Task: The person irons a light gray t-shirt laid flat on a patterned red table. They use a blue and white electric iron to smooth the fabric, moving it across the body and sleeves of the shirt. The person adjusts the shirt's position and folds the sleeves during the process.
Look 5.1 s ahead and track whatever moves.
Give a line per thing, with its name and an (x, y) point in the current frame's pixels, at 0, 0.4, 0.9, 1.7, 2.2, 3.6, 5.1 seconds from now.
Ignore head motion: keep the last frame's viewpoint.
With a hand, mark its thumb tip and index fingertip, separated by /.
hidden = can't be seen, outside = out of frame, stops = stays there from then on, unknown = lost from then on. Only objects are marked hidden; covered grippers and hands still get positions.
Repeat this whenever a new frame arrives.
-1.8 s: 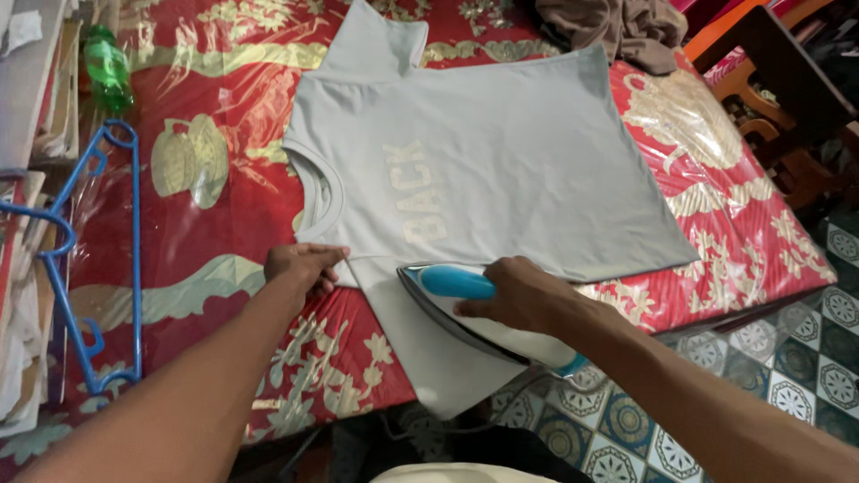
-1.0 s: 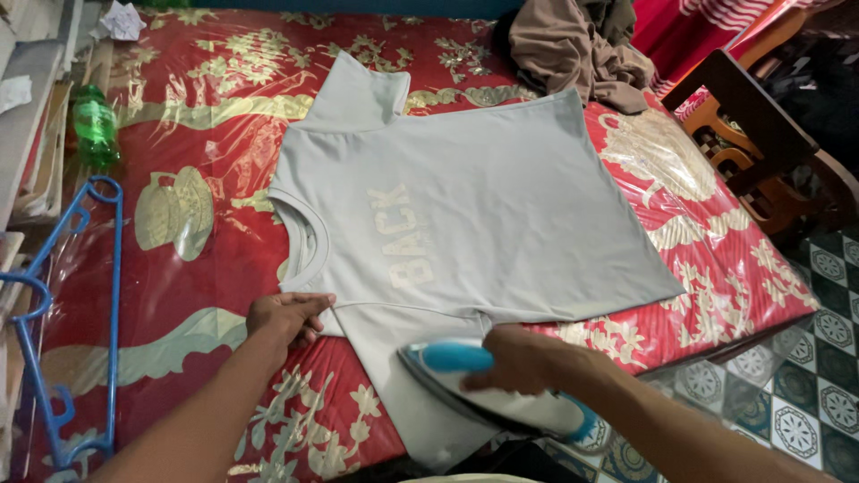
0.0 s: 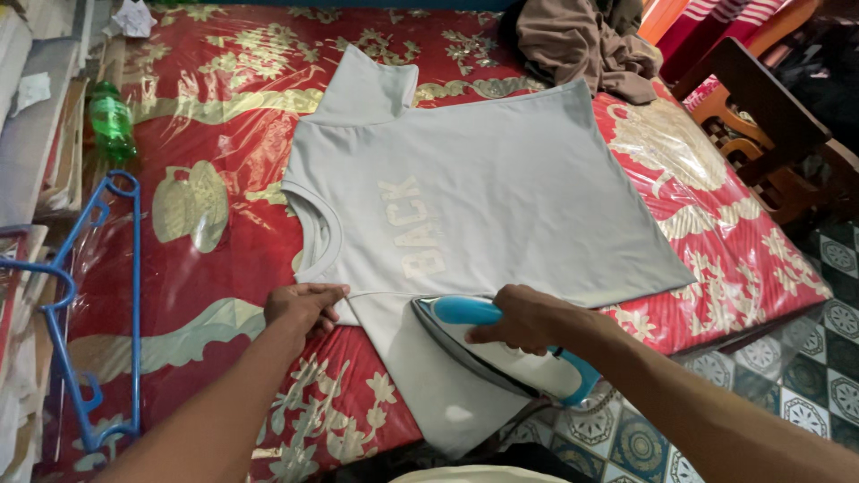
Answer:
blue and white electric iron: (502, 349) (493, 388) (442, 350) (466, 416) (493, 432) (730, 345) (794, 285)
light gray t-shirt: (470, 215) (470, 215) (470, 215) (470, 215) (468, 217) (460, 232) (461, 223)
left hand: (344, 292)/(339, 295) (343, 292)/(338, 295) (343, 293)/(337, 297) (340, 292)/(336, 295) (342, 291)/(336, 295) (339, 301)/(320, 311) (360, 388)/(342, 425)
right hand: (467, 341)/(511, 345) (458, 379)/(504, 377) (409, 345)/(457, 347) (445, 434)/(484, 417) (480, 446)/(505, 421) (747, 313)/(760, 357) (807, 284)/(792, 303)

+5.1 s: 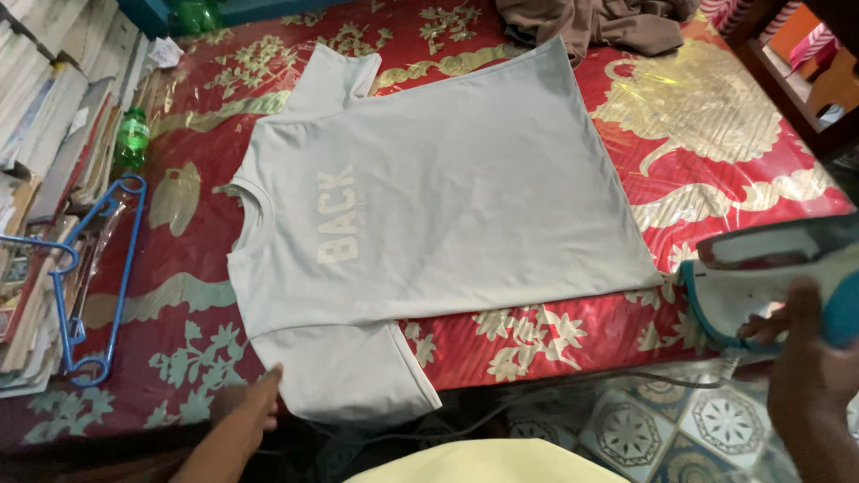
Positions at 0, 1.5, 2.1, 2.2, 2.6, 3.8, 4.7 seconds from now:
blue and white electric iron: (778, 288) (259, 308) (254, 338) (251, 339) (224, 296) (224, 333) (296, 339)
left hand: (285, 368)/(271, 399) (216, 283)/(222, 270) (237, 277)/(236, 268) (239, 277)/(239, 270) (252, 262)/(221, 267) (250, 255)/(221, 261) (248, 270)/(222, 265)
right hand: (794, 289)/(778, 314) (229, 308)/(276, 296) (237, 355)/(274, 325) (226, 352)/(267, 322) (196, 303)/(243, 285) (193, 335)/(245, 331) (272, 307)/(308, 332)

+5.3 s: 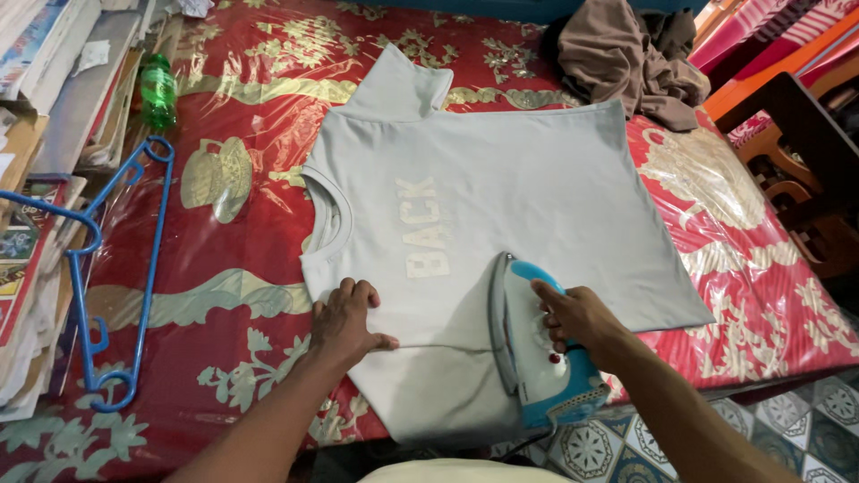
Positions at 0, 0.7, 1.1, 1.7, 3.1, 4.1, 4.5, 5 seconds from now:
blue and white electric iron: (540, 342) (636, 338) (634, 313) (697, 311) (629, 262) (655, 242) (638, 231) (635, 212)
left hand: (396, 347)/(373, 303) (409, 339)/(391, 294) (444, 345)/(407, 313) (442, 345)/(400, 315) (432, 352)/(394, 318) (445, 343)/(410, 312) (440, 351)/(406, 321) (444, 354)/(406, 320)
right hand: (535, 284)/(544, 314) (637, 285)/(637, 306) (631, 267)/(630, 284) (696, 268)/(701, 287) (617, 213)/(624, 243) (647, 195)/(654, 221) (635, 182)/(639, 212) (636, 165)/(639, 191)

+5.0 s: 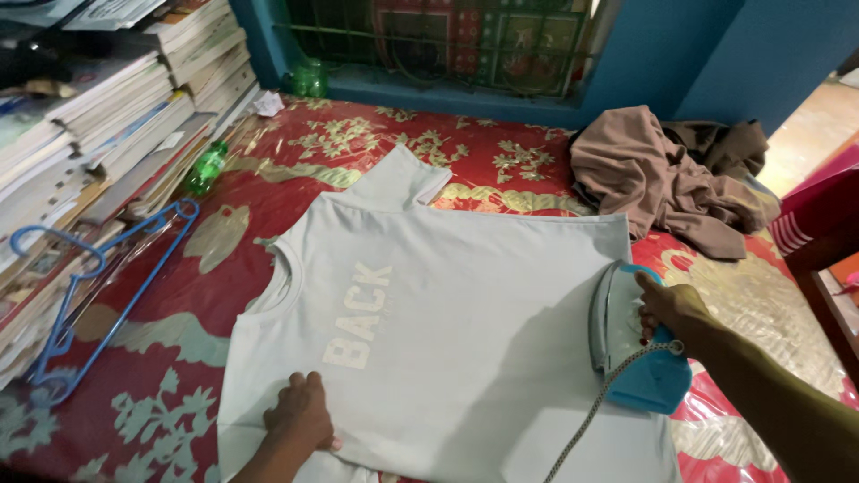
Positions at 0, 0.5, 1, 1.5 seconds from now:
blue and white electric iron: (636, 335) (609, 365) (570, 315) (606, 303)
left hand: (339, 444)/(316, 393) (328, 456)/(306, 418) (321, 464)/(302, 427) (321, 467)/(299, 431)
right hand: (639, 275)/(644, 310) (599, 305)/(610, 340) (554, 262)/(564, 296) (594, 250)/(603, 284)

